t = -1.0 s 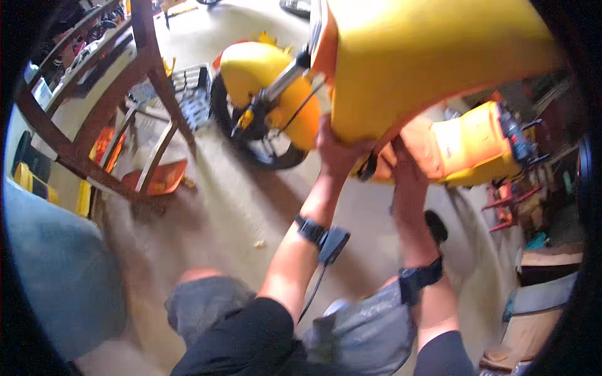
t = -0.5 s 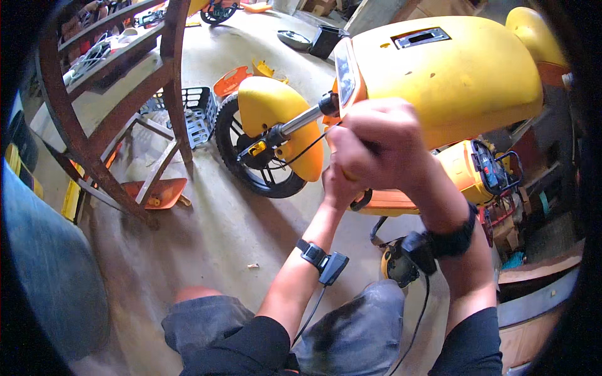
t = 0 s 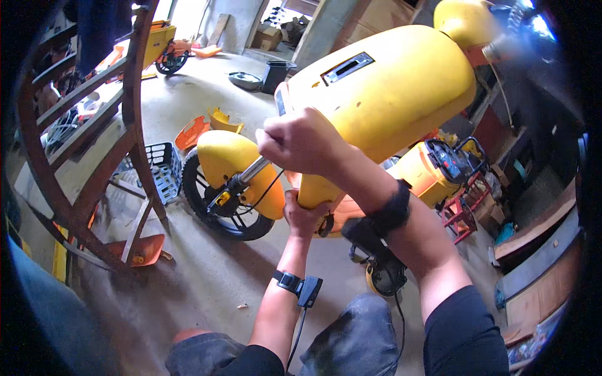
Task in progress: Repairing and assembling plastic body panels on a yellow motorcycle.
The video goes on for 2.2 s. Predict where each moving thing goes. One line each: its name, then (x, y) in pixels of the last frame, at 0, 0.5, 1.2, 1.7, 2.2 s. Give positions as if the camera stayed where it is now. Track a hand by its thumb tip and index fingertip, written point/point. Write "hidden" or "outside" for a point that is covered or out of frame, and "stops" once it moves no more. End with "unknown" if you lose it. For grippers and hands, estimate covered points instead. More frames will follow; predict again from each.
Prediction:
yellow plastic front fairing panel: (376, 99) (372, 103) (369, 106) (344, 116) (324, 148)
right hand: (265, 146)/(274, 146) (264, 201)/(277, 200) (283, 178)/(293, 182) (327, 234)/(333, 237) (340, 203)/(346, 185)

